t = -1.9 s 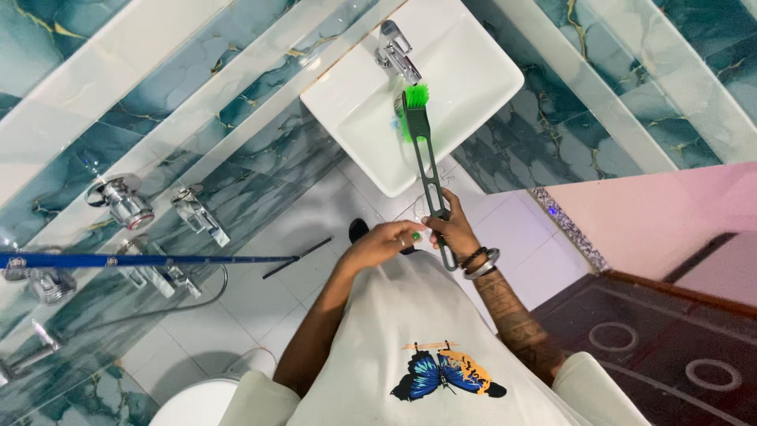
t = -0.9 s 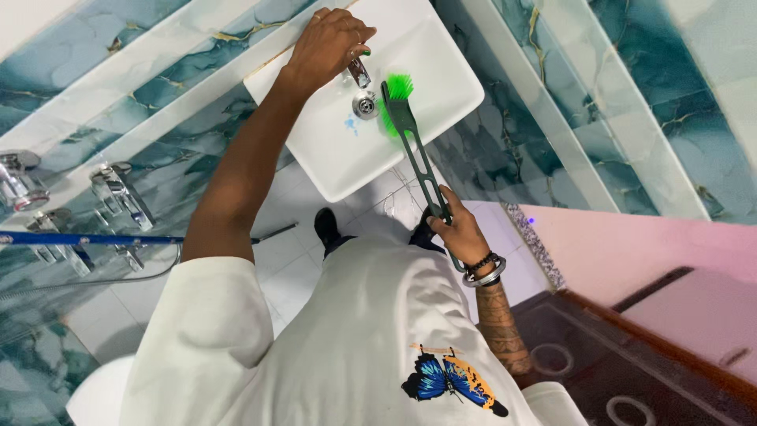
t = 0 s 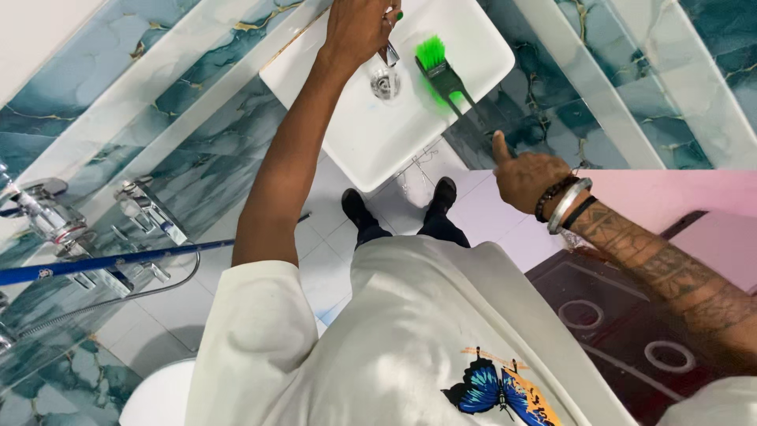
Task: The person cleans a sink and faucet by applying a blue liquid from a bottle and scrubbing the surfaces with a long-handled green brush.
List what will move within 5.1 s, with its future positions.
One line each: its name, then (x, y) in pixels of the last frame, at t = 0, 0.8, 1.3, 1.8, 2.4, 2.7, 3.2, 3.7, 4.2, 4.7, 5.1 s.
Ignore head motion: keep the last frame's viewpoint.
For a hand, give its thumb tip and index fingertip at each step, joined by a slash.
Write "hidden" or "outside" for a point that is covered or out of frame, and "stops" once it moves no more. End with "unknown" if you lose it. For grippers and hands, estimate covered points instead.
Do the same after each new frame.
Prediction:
long-handled green brush: (471, 116) (386, 166) (412, 150) (412, 166) (476, 101) (458, 124) (473, 95) (493, 63) (539, 77) (523, 74) (434, 138)
left hand: (394, 15)/(391, 8) (388, 40)/(397, 21) (302, 113)/(310, 95) (305, 111)/(312, 95) (340, 118)/(349, 100) (481, 204)/(486, 131) (519, 132)/(531, 100) (565, 95)/(555, 81) (599, 110)/(596, 96) (582, 111)/(565, 103) (483, 170)/(479, 162)
right hand: (490, 180)/(493, 136) (428, 233)/(421, 197) (438, 210)/(434, 175) (465, 238)/(456, 193) (540, 161)/(512, 118) (538, 182)/(495, 149) (518, 185)/(510, 155) (566, 115)/(559, 90) (641, 126)/(628, 112) (612, 128)/(607, 110) (504, 205)/(496, 167)

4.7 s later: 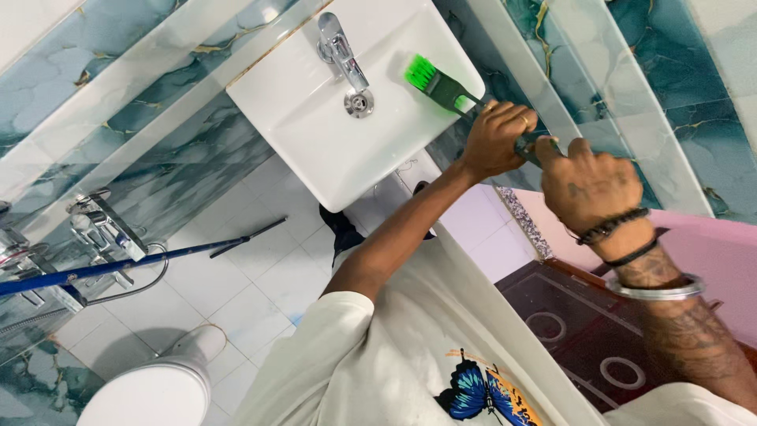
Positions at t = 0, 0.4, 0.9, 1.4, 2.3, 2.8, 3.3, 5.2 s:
long-handled green brush: (475, 106) (388, 168) (410, 173) (481, 123) (505, 170) (512, 150) (457, 160) (520, 107)
left hand: (534, 145)/(518, 136) (440, 197)/(436, 189) (455, 202)/(458, 189) (492, 164)/(505, 152) unknown
right hand: (556, 169)/(553, 149) (455, 237)/(448, 198) (486, 232)/(471, 197) (518, 205)/(516, 167) (519, 212)/(515, 179) (517, 201)/(515, 167) (472, 222)/(480, 184) (517, 140)/(532, 91)

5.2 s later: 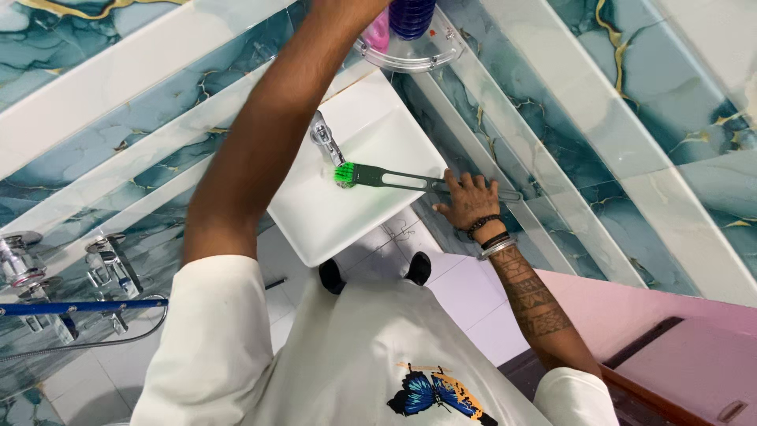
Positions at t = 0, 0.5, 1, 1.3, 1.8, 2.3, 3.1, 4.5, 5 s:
plastic bottle of blue cleaner: hidden hidden (398, 123) (346, 183) (313, 212) (322, 208) (338, 220) (297, 173) (316, 184)
pale blue bottle cap: hidden hidden (412, 32) (340, 125) (291, 185) hidden hidden hidden hidden
right hand: (437, 211)/(448, 172) (430, 172)/(457, 127) (364, 159)/(408, 84) (327, 214)/(352, 147) (297, 226)/(331, 175) (305, 234)/(338, 186) (345, 248)/(351, 203) (291, 199)/(305, 153) (296, 211)/(321, 170)

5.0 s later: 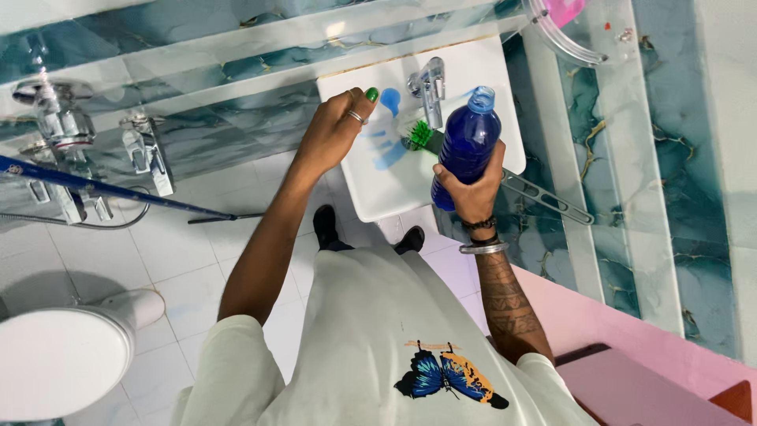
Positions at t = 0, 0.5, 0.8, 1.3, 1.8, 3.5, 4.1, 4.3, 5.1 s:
plastic bottle of blue cleaner: (467, 147) (467, 168) (462, 170) (482, 169) (522, 196) hidden (591, 36) hidden hidden
pale blue bottle cap: hidden (486, 122) (478, 131) (524, 137) (568, 149) hidden hidden hidden hidden
left hand: (373, 95)/(359, 127) (483, 127)/(480, 119) (483, 149)/(471, 126) (507, 155)/(543, 137) (545, 154)/(590, 151) (450, 126)/(457, 101) (432, 145)/(448, 121) (394, 137)/(407, 122) (354, 97)/(366, 81)
right hand: (435, 167)/(476, 135) (440, 186)/(492, 152) (439, 187)/(491, 155) (458, 191)/(505, 150) (500, 225)/(508, 160) unknown

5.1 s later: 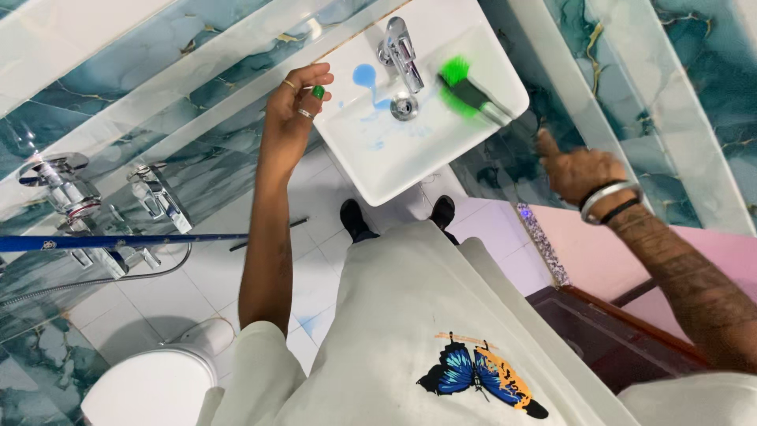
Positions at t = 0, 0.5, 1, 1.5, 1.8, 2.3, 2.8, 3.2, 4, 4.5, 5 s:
long-handled green brush: (509, 121) (467, 164) (389, 146) (428, 140) (392, 147) (418, 153) (434, 147) (466, 119) (453, 85) (486, 60) (460, 82)
left hand: (317, 86)/(325, 63) (321, 94)/(330, 74) (283, 114)/(290, 92) (273, 123)/(279, 96) (276, 122)/(281, 97) (307, 97)/(315, 76) (350, 77)/(358, 52) (390, 24)/outside (388, 23)/outside (380, 31)/outside (379, 23)/outside
right hand: (526, 176)/(527, 137) (490, 221)/(496, 186) (422, 202)/(419, 171) (443, 198)/(442, 168) (423, 198)/(421, 171) (443, 222)/(446, 192) (433, 198)/(455, 173) (462, 179)/(482, 156) (477, 144)/(491, 107) (484, 126)/(505, 91) (467, 145)/(486, 111)

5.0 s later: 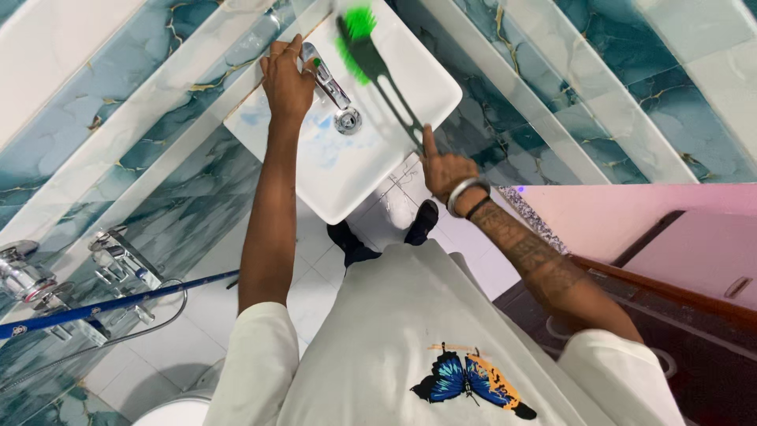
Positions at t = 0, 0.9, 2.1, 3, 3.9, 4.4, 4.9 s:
long-handled green brush: (399, 104) (445, 112) (506, 130) (400, 155) (408, 195) (388, 210) (373, 206)
left hand: (311, 65)/(298, 36) (311, 66)/(296, 38) (314, 61)/(310, 29) (434, 193)/(444, 143) (434, 179)/(419, 186) (426, 218)/(407, 217) (400, 212)/(384, 204)
right hand: (421, 160)/(432, 124) (480, 151)/(479, 113) (546, 177)/(542, 139) (470, 200)/(457, 162) (417, 259)/(437, 263) (422, 291)/(433, 289) (402, 274)/(400, 275)

